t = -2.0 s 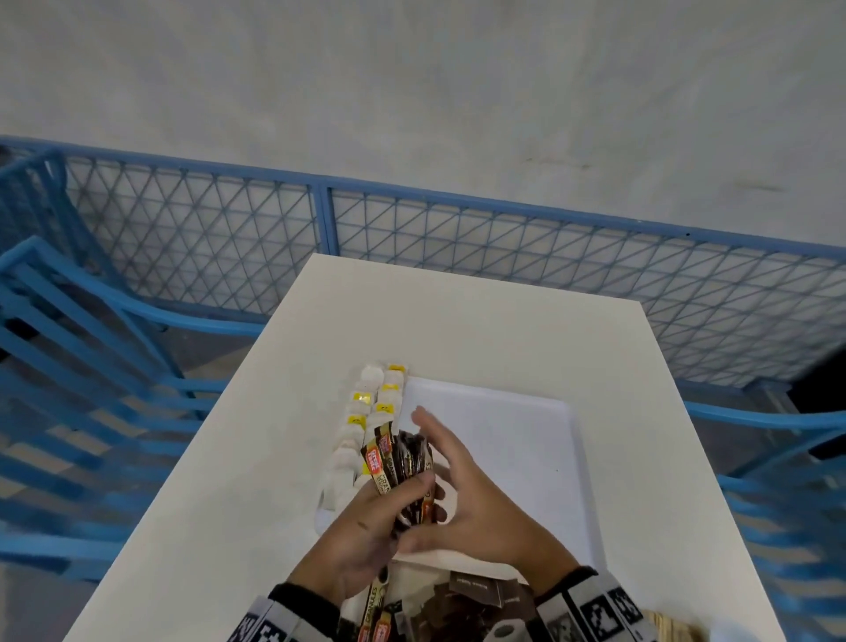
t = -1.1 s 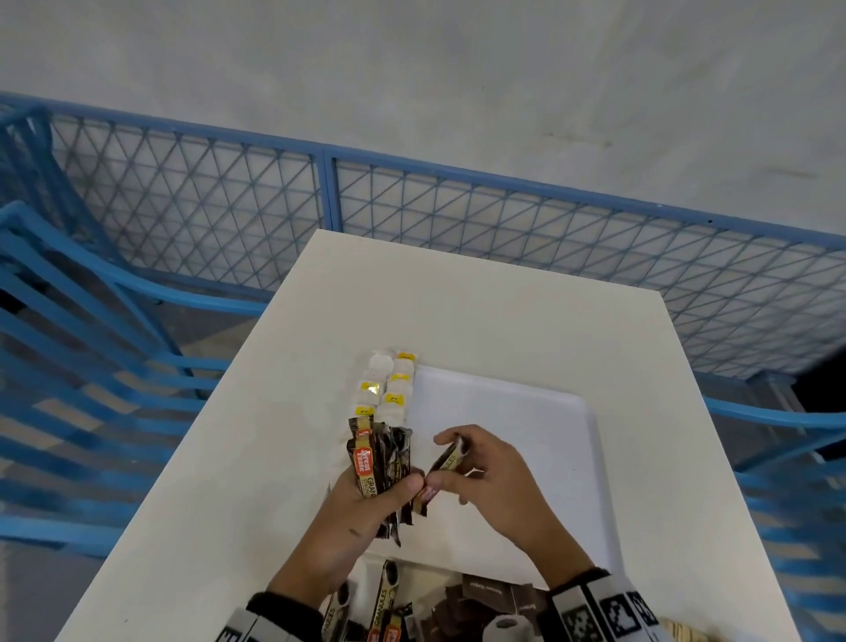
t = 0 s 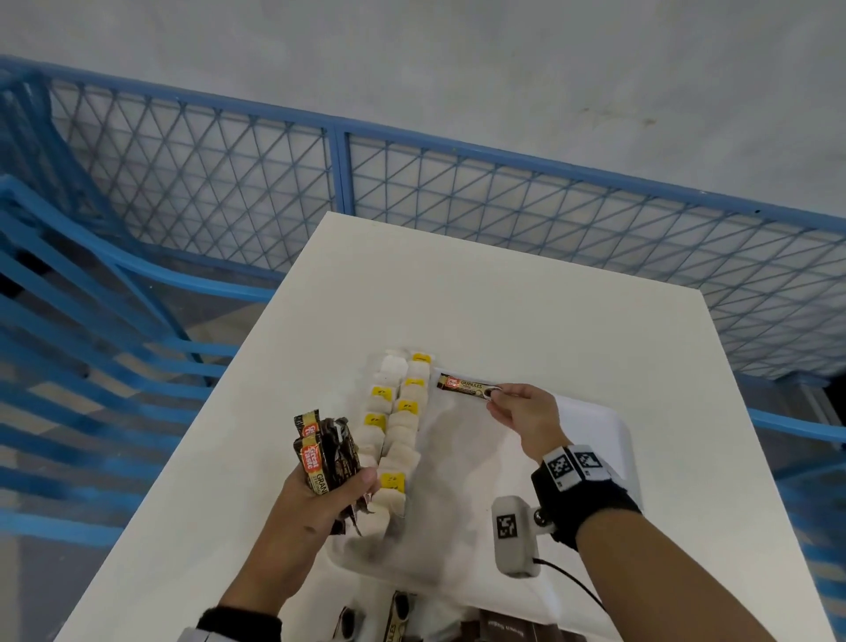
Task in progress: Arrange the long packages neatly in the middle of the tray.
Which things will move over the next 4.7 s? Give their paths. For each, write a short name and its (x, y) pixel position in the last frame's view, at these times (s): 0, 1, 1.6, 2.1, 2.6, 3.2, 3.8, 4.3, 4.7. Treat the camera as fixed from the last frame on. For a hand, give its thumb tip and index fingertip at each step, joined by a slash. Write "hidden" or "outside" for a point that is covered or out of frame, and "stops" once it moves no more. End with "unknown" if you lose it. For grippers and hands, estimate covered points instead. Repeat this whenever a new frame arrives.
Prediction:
bunch of long coffee sachets: (330, 466) (365, 468) (352, 464) (337, 461) (334, 469) (347, 467) (353, 474) (324, 472) (316, 474)
long black-gold coffee sachet: hidden (396, 463) (435, 468) (444, 446) (463, 399) stops
left hand: (373, 479)/(369, 459) (405, 476)/(404, 457) (404, 487)/(396, 475) (376, 469)/(378, 461) (367, 472)/(371, 465) (381, 471)/(381, 455) (402, 489)/(400, 477) (378, 484)/(375, 479) (375, 492)/(365, 494)
right hand: (493, 396)/(497, 392) (428, 424)/(420, 441) (446, 464)/(435, 455) (480, 455)/(474, 444) (484, 407)/(494, 405) (481, 397)/(495, 398) (408, 457)/(403, 454) (443, 490)/(439, 489) (448, 483)/(439, 479)

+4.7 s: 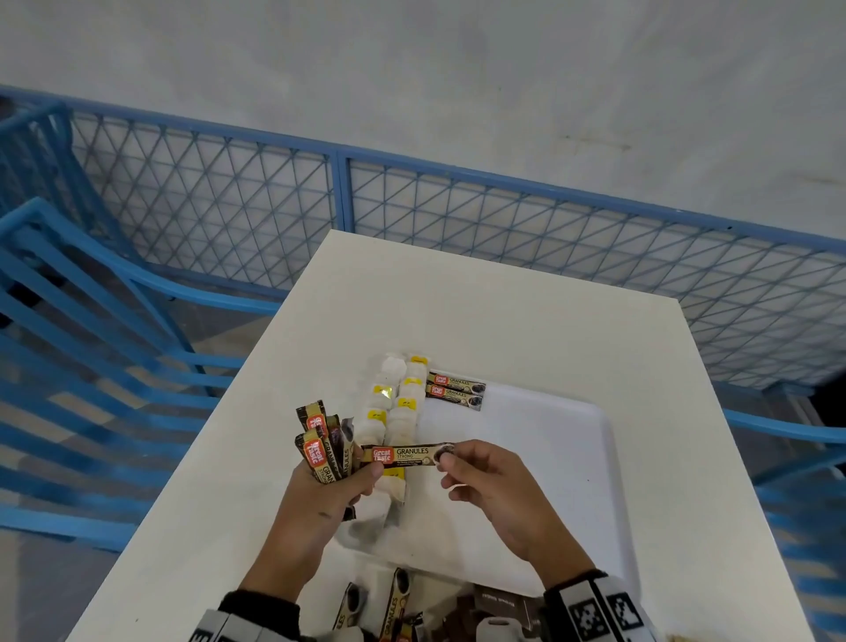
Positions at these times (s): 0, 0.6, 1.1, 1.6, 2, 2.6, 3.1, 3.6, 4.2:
long black-gold coffee sachet: (407, 454) (461, 414) (453, 405) stops
long black-gold coffee sachet: hidden hidden (353, 474) (348, 475) (361, 473) (401, 474) (431, 453) (450, 422) (449, 422)
left hand: (378, 468)/(370, 468) (360, 444)/(370, 439) (363, 453)/(372, 447) (359, 455)/(369, 452) (371, 453)/(379, 450) (393, 492)/(379, 466) (369, 476)/(370, 476) (352, 455)/(353, 460) (349, 463)/(364, 453)
right hand: (443, 461)/(436, 459) (480, 424)/(485, 426) (482, 410)/(480, 415) (478, 413)/(483, 412) (458, 405)/(463, 403) (426, 457)/(421, 459) (465, 454)/(461, 451) (471, 425)/(481, 423) (476, 421)/(492, 415)

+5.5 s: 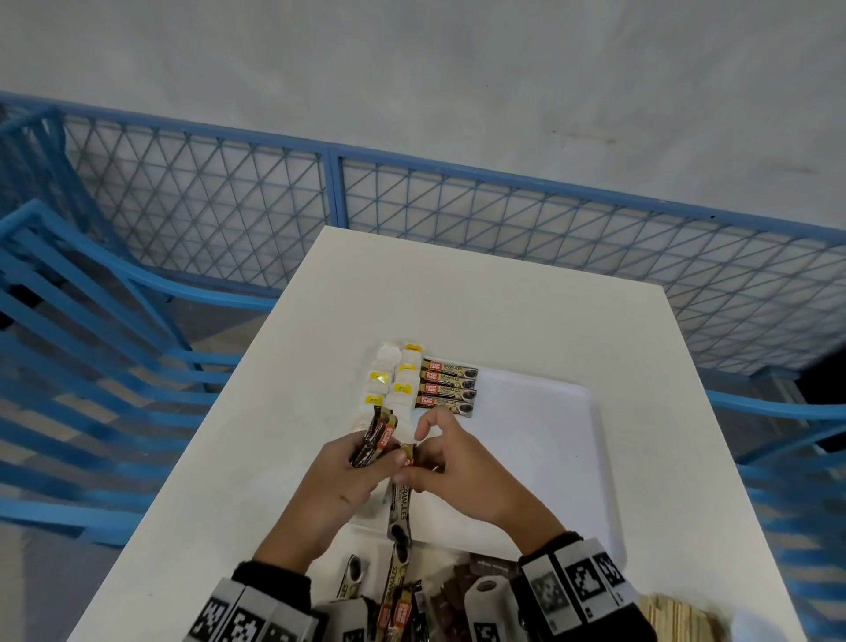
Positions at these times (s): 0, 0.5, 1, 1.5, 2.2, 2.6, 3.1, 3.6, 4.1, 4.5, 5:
bunch of long coffee sachets: (375, 439) (320, 437) (324, 445) (327, 458) (353, 460) hidden hidden hidden hidden hidden hidden
long black-gold coffee sachet: (402, 494) (386, 450) (427, 426) (442, 420) stops
long black-gold coffee sachet: hidden hidden hidden hidden (361, 462) (378, 458) (441, 438) (438, 432) stops
long black-gold coffee sachet: hidden hidden hidden hidden (344, 462) (355, 464) (358, 471) (356, 479) (378, 488) (377, 497) (444, 444)
left hand: (400, 448)/(403, 454) (353, 440)/(345, 447) (351, 444)/(349, 458) (336, 448)/(341, 450) (359, 450)/(369, 449) (377, 450)/(385, 445) (370, 451)/(386, 443) (357, 468)/(365, 469) (377, 475)/(367, 479) (382, 483)/(372, 490) (365, 566)/(346, 553)
right hand: (392, 475)/(416, 440) (408, 472)/(404, 458) (457, 441)/(455, 435) (468, 424)/(470, 424) (465, 414)/(475, 411) (375, 481)/(392, 472) (464, 447)/(454, 436) (456, 429)/(468, 422) (458, 420)/(466, 417) (396, 491)/(390, 482) (467, 453)/(468, 445)

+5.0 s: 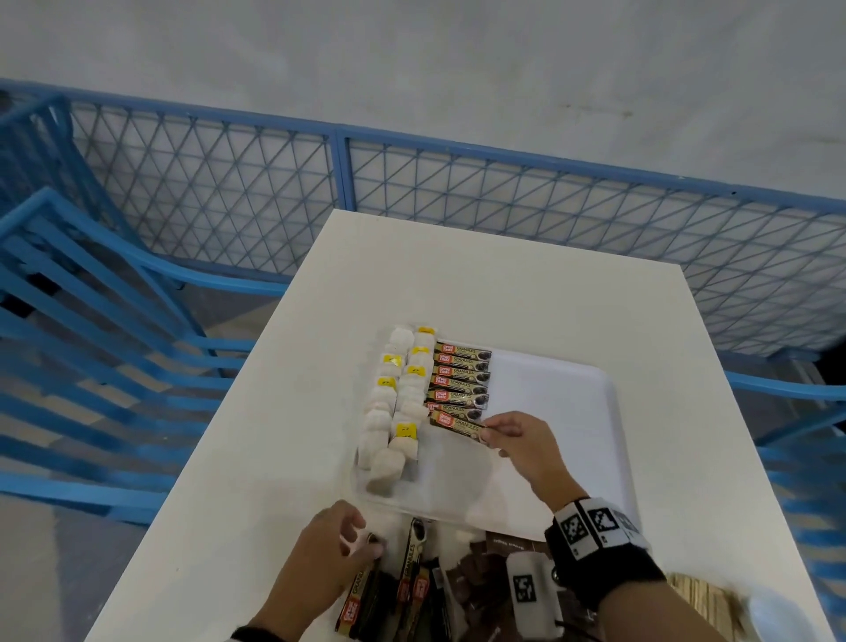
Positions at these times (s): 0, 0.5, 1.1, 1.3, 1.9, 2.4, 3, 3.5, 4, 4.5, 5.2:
long black-gold coffee sachet: (411, 563) (411, 563) (411, 563) (406, 575) (435, 540) (430, 626) (422, 622) (430, 515) (435, 495) (428, 498) (422, 477)
long black-gold coffee sachet: (416, 602) (416, 602) (416, 602) (416, 602) (416, 602) hidden hidden (420, 523) (409, 485) hidden hidden
long black-gold coffee sachet: (382, 606) (382, 606) (382, 606) (382, 606) (382, 580) hidden hidden hidden hidden hidden hidden
long black-gold coffee sachet: (360, 586) (363, 572) (355, 560) (351, 560) (378, 570) (408, 570) (403, 578) (328, 529) (365, 519) (360, 508) (337, 500)
left hand: (384, 543)/(364, 530) (374, 588)/(357, 559) (363, 569)/(345, 564) (367, 558)/(347, 557) (385, 591)/(377, 576) (412, 587)/(403, 559) (409, 595)/(393, 596) (349, 498)/(342, 503) (414, 490)/(418, 494) (409, 486)/(403, 475) (379, 478)/(377, 475)
right hand: (482, 434)/(484, 426) (470, 426)/(478, 417) (416, 507)/(397, 504) (426, 552)/(391, 555) (446, 542)/(434, 531) (448, 615)/(452, 614) (460, 605)/(456, 618) (432, 546)/(437, 554) (414, 514)/(399, 512) (424, 514)/(426, 531) (457, 486)/(453, 478)

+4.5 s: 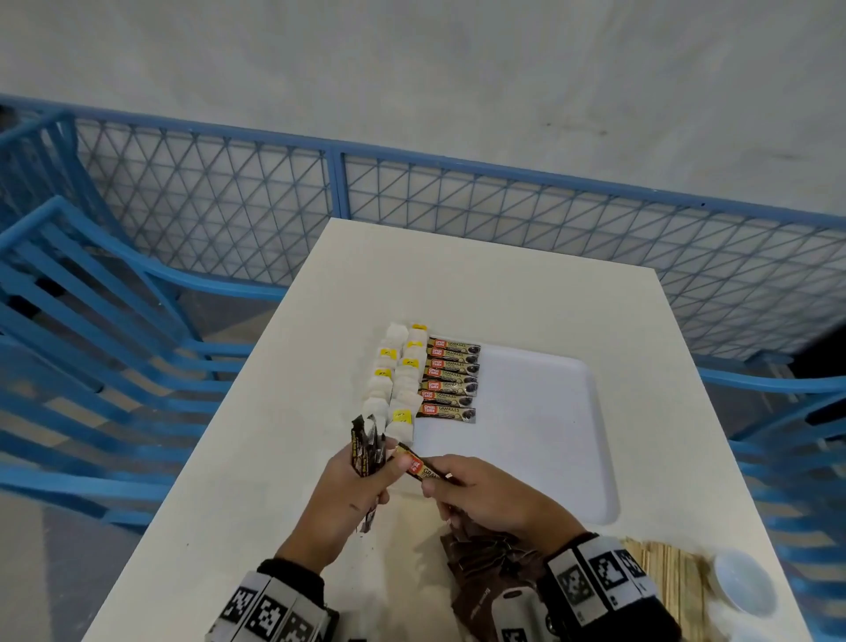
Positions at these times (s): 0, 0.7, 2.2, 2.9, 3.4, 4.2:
long black-gold coffee sachet: (423, 469) (417, 454) (438, 422) stops
long black-gold coffee sachet: hidden hidden (367, 467) (413, 441) (445, 444) (442, 440)
long black-gold coffee sachet: (364, 467) (342, 466) (335, 475) (332, 479) (327, 482) (335, 477)
left hand: (407, 454)/(400, 446) (378, 450)/(376, 448) (365, 460)/(378, 445) (356, 457)/(360, 453) (353, 465)/(360, 452) (368, 462)/(374, 448)
right hand: (420, 478)/(422, 491) (449, 459)/(446, 452) (445, 423)/(449, 425) (443, 447)/(437, 444) (469, 440)/(471, 439) (465, 432)/(474, 431)

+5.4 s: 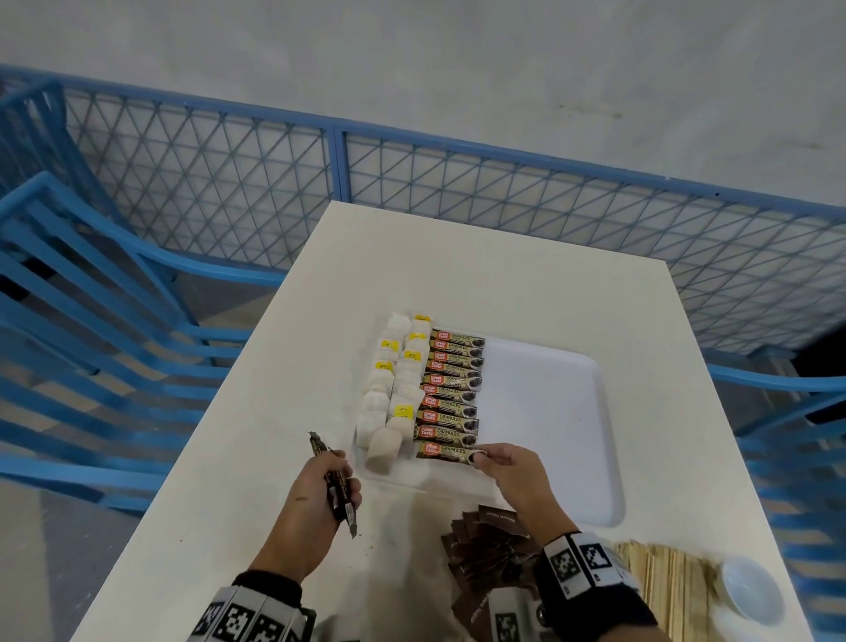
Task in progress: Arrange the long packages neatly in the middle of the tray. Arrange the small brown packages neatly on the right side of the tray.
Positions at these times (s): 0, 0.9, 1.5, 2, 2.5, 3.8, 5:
long black-gold coffee sachet: hidden (374, 484) (402, 460) (439, 454) (483, 447) (448, 467) (447, 467)
long black-gold coffee sachet: (334, 483) (332, 456) (343, 471) (372, 482) (382, 484) (440, 483) (442, 484)
left hand: (344, 460)/(347, 457) (354, 458)/(363, 448) (375, 448)/(382, 455) (402, 465)/(408, 477) (388, 469)/(412, 457) (430, 507)/(428, 488) (491, 552)/(491, 521)
right hand: (474, 455)/(472, 449) (463, 441)/(467, 432) (420, 463)/(409, 451) (448, 450)/(443, 443) (478, 435)/(464, 415) (461, 463)/(457, 453) (506, 526)/(491, 514)

